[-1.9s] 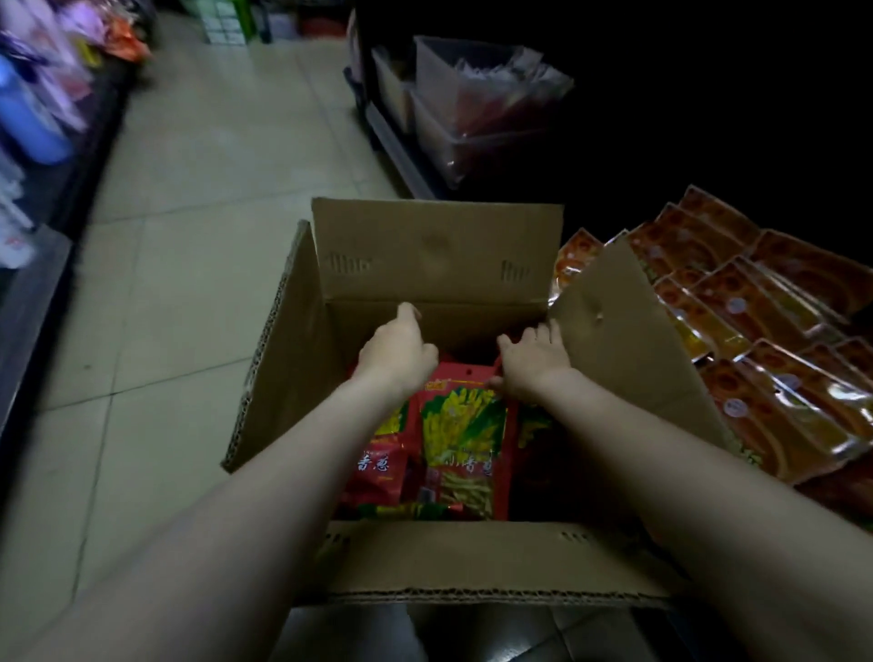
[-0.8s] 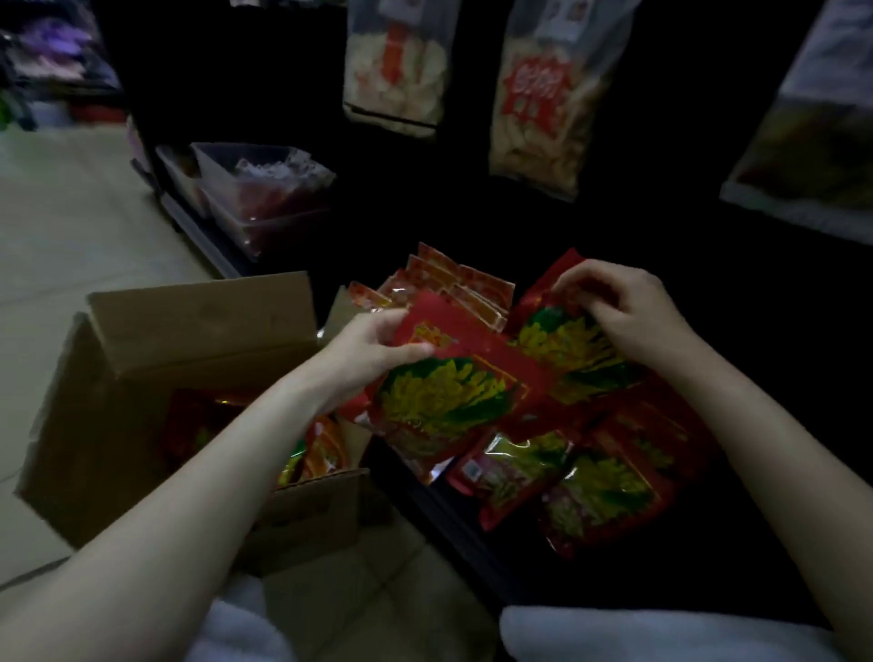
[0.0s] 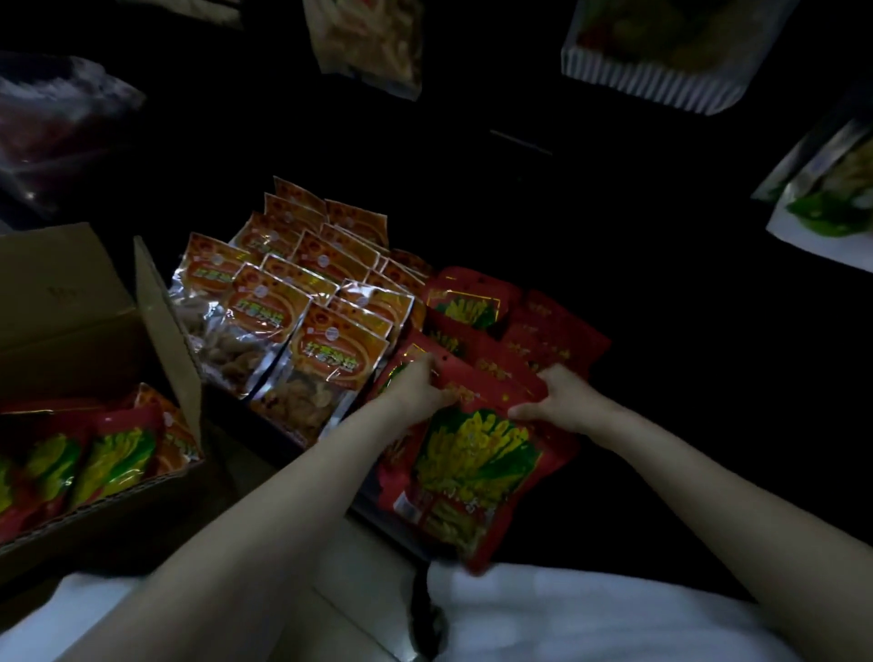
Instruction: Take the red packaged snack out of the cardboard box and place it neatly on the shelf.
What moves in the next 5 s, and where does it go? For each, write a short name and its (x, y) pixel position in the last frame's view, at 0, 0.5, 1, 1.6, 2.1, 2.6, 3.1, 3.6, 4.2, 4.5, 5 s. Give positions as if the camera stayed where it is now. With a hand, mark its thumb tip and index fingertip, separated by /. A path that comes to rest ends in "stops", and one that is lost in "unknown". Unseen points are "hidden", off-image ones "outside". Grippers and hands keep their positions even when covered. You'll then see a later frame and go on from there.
red snack packet: (471, 461) (475, 463) (481, 442) (458, 466) stops
red snack packet: (494, 366) (509, 390) (510, 374) (517, 394) (517, 394) (517, 394) (517, 394) (517, 394) hidden hidden hidden
red snack packet: (52, 467) (52, 467) (52, 467) (52, 467) (52, 467) outside (16, 416) (111, 277) (463, 403) (417, 454) (371, 418)
red snack packet: (116, 461) (116, 461) (116, 461) (116, 461) (116, 461) (84, 474) (78, 410) outside (407, 380) (509, 449) (426, 363)
left hand: (459, 393)/(447, 366) (474, 474)/(447, 417) (447, 475)/(460, 397) (331, 343)/(314, 293) outside outside outside (22, 302)/outside (418, 368)/(423, 347) (386, 412)/(394, 394) (339, 379)/(342, 378)
right hand: (500, 408)/(510, 395) (496, 420)/(512, 406) (520, 373)/(521, 358) (420, 320)/(426, 299) (6, 410)/(28, 375) (45, 440)/(96, 419) (12, 368)/(16, 361) (117, 166)/(69, 138) (533, 364)/(542, 320) (499, 450)/(482, 393) (462, 344)/(454, 338)

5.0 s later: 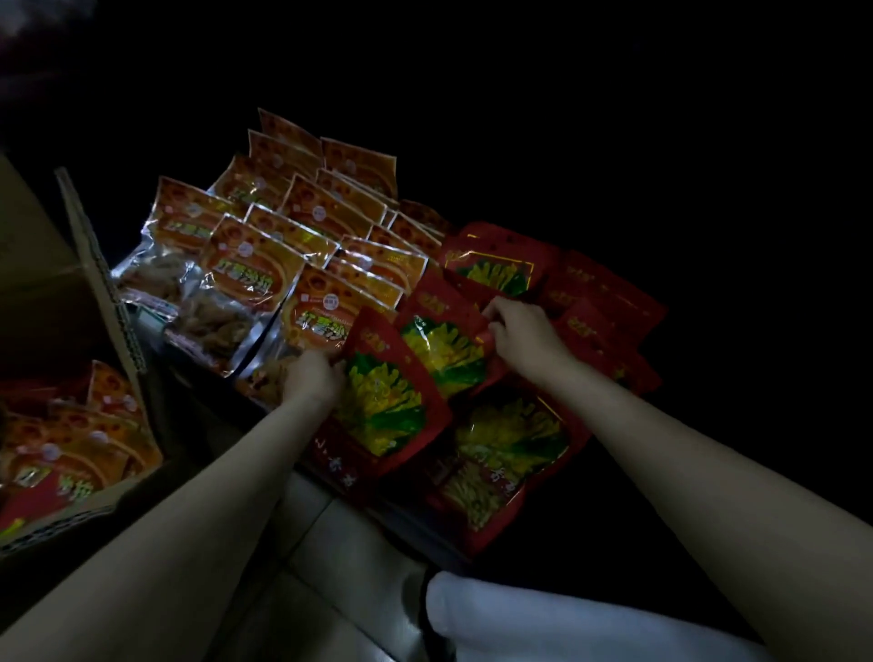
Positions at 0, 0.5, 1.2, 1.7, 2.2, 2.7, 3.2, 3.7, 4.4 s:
red snack packet: (378, 403) (395, 405) (427, 376) (412, 397) stops
red snack packet: (446, 341) (444, 350) (458, 315) (463, 328) stops
orange snack packet: hidden hidden hidden hidden hidden (48, 471) outside outside (336, 297)
left hand: (339, 358)/(344, 356) (391, 430)/(375, 371) (415, 406)/(401, 345) (369, 392)/(356, 327) outside outside outside outside (283, 309)/(288, 317)
right hand: (492, 318)/(481, 311) (457, 334)/(463, 330) (475, 284)/(473, 277) (467, 279)/(465, 256) outside/(5, 139) outside/(33, 364) (36, 417)/(10, 406) outside (372, 216)/(459, 89)

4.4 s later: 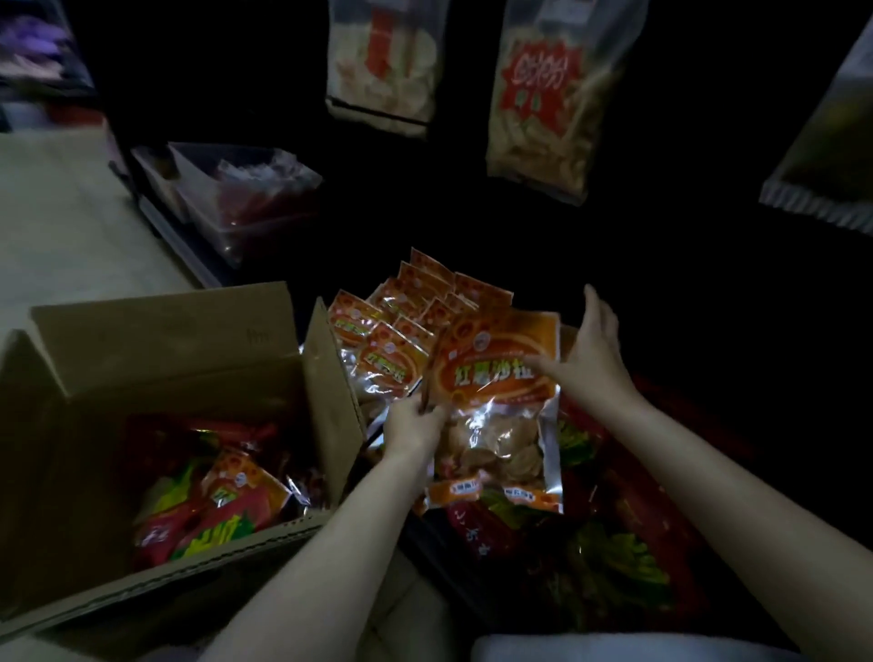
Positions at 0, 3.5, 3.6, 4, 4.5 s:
orange snack packet: (496, 407) (415, 362) (416, 362) (414, 353) (412, 342)
orange snack packet: hidden (354, 334) (339, 332) stops
left hand: (449, 406)/(457, 414) (346, 380)/(331, 343) (344, 371)/(323, 343) unknown
right hand: (521, 355)/(587, 283) (370, 422)/(394, 370) (374, 424)/(394, 366) unknown

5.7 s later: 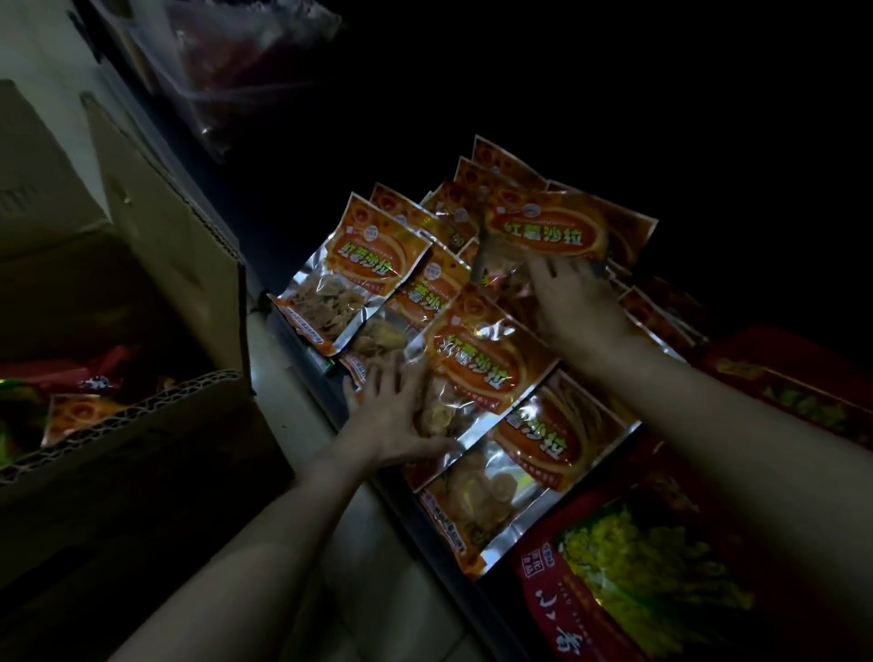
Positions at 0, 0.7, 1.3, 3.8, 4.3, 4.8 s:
orange snack packet: (543, 252) (551, 289) (539, 287) (522, 429) (518, 439) (545, 443)
open cardboard box: (120, 369) (120, 369) (120, 369) (120, 369) (120, 369) outside
left hand: (461, 446)/(423, 349) (431, 413)/(404, 333) (423, 387)/(384, 317) (440, 483)/(423, 403) (397, 463)/(395, 395) outside
right hand: (542, 297)/(529, 249) (533, 349)/(528, 296) (526, 352)/(512, 296) (459, 519)/(471, 419) (477, 519)/(491, 419) (45, 463)/(26, 289)

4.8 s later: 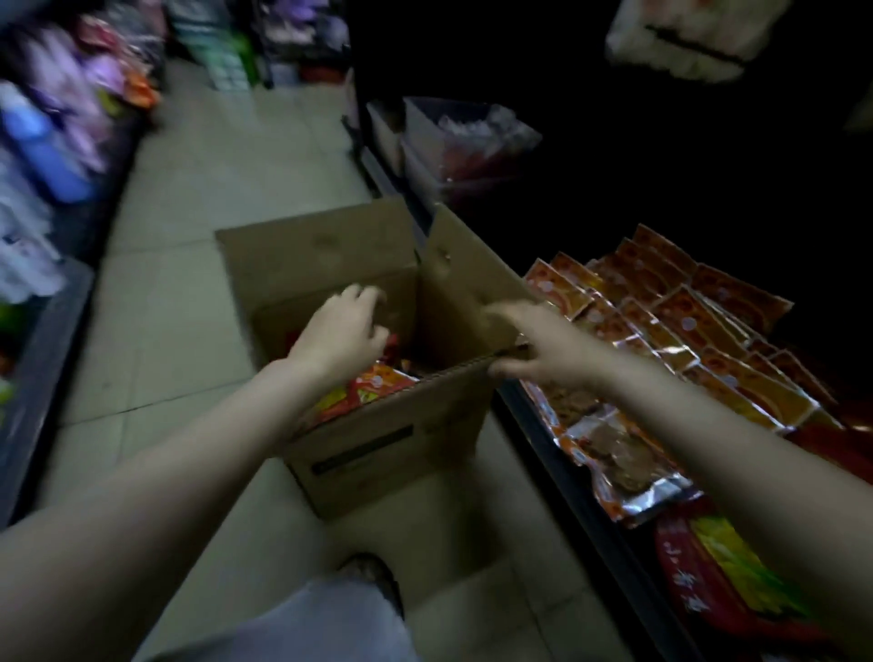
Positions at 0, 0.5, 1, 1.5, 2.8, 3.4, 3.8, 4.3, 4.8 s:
red snack packet: hidden (360, 430) (360, 430) (358, 432) outside (836, 563) (789, 584) (821, 594) (803, 617)
red snack packet: hidden (377, 475) (377, 475) (364, 480) outside outside outside outside outside
open cardboard box: (379, 362) (406, 411) (546, 443) stops
left hand: (381, 316)/(384, 285) (344, 391)/(338, 353) (360, 442)/(357, 410) (335, 448)/(330, 420) (735, 380)/(727, 342) (782, 507)/(764, 435) (755, 547)/(732, 503) (769, 522)/(750, 479) (755, 536)/(747, 497)
right hand: (489, 362)/(481, 299) (397, 470)/(418, 455) (368, 440)/(406, 430) (393, 439)/(390, 445) outside outside (857, 654)/outside outside outside

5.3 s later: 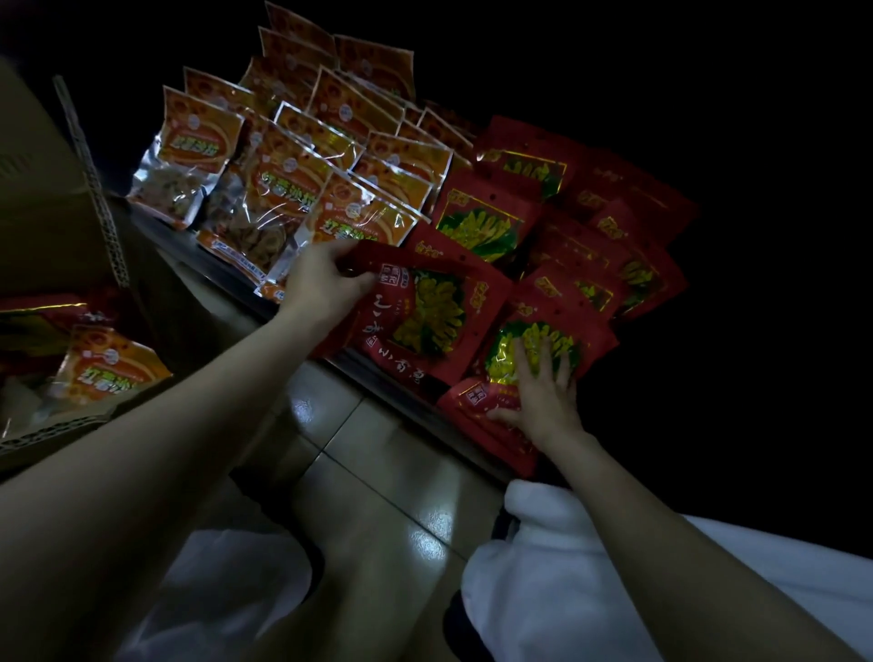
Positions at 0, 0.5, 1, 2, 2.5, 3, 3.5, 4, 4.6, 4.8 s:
red snack packet: (423, 314) (427, 318) (435, 283) (432, 289) (428, 287) (430, 297) (400, 315) hidden hidden hidden
orange snack packet: (93, 375) (93, 375) (93, 375) (93, 375) (93, 375) (93, 375) (93, 375) (93, 375) (34, 400) (18, 397)
left hand: (376, 269)/(371, 241) (378, 276)/(372, 249) (423, 213)/(432, 181) (343, 337)/(336, 311) (375, 374)/(392, 326) (365, 373)/(379, 337) (269, 233)/(289, 190) outside outside outside
right hand: (486, 410)/(521, 332) (476, 419)/(503, 345) (443, 281)/(452, 236) (402, 365)/(393, 280) (411, 375)/(394, 289) (416, 389)/(394, 302) (398, 262)/(393, 185) outside (75, 356)/(64, 360) outside

